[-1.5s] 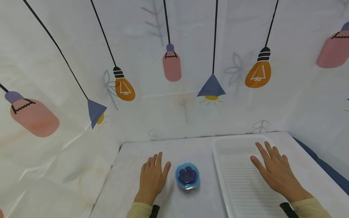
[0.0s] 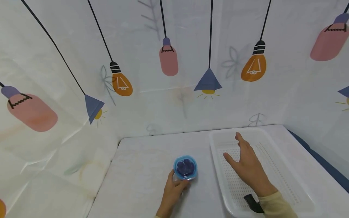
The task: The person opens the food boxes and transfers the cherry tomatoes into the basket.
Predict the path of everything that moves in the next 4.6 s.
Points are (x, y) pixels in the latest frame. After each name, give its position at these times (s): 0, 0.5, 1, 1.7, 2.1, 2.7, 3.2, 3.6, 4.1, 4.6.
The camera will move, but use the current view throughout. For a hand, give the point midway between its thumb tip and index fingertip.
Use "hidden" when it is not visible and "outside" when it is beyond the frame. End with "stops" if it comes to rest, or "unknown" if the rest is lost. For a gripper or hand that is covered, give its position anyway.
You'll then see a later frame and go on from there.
blue plastic box lid: (185, 167) (185, 167) (185, 167) (183, 166) (183, 166) (183, 165) (184, 165) (184, 165) (183, 163) (181, 161)
left hand: (181, 177) (178, 175) (175, 174) stops
right hand: (233, 144) (209, 151) (191, 162) (189, 173) (189, 176) (188, 180) (188, 179) (189, 179) (188, 176) (187, 170)

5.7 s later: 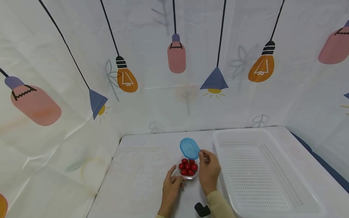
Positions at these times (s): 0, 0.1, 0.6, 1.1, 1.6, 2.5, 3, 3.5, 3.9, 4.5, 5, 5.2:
blue plastic box lid: (190, 148) (190, 147) (194, 143) (195, 143) (196, 150) stops
right hand: (203, 153) (203, 153) (204, 155) (203, 154) (204, 157) (205, 159) (191, 153) (181, 165) stops

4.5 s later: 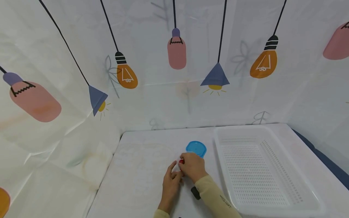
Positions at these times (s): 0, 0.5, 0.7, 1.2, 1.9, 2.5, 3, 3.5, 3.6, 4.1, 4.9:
red cherry tomato: (182, 162) (182, 161) (181, 162) (181, 162) (180, 162) (181, 162) (181, 159) (181, 149) (182, 144) (193, 132) (223, 123)
right hand: (180, 164) (181, 164) (181, 165) (181, 165) (181, 166) (180, 165) (180, 162) (180, 151) (181, 147) (193, 133) (224, 125)

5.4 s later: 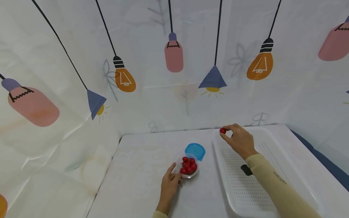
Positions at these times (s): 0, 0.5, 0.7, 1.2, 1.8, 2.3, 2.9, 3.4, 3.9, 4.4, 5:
red cherry tomato: (223, 131) (223, 140) (225, 144) (225, 150) stops
right hand: (224, 133) (224, 144) (226, 148) (225, 153) (224, 152) (220, 141) (205, 141) (194, 151) (190, 168) (189, 174) (188, 175)

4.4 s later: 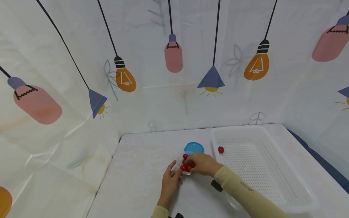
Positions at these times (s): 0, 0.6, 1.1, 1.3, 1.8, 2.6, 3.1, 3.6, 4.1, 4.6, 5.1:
red cherry tomato: (192, 165) (191, 165) (192, 164) (192, 164) (192, 161) (192, 148) (204, 138) (216, 134) (226, 133) (227, 140) (227, 144)
right hand: (188, 171) (188, 173) (188, 172) (188, 172) (187, 167) (191, 151) (204, 140) (218, 136) (228, 136) (229, 142) (228, 146)

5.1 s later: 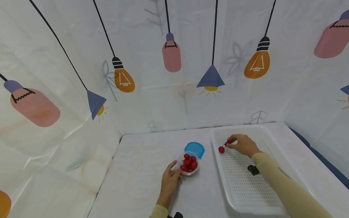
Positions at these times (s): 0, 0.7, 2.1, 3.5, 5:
right hand: (229, 146) (230, 152) (214, 134) (184, 162) (181, 170)

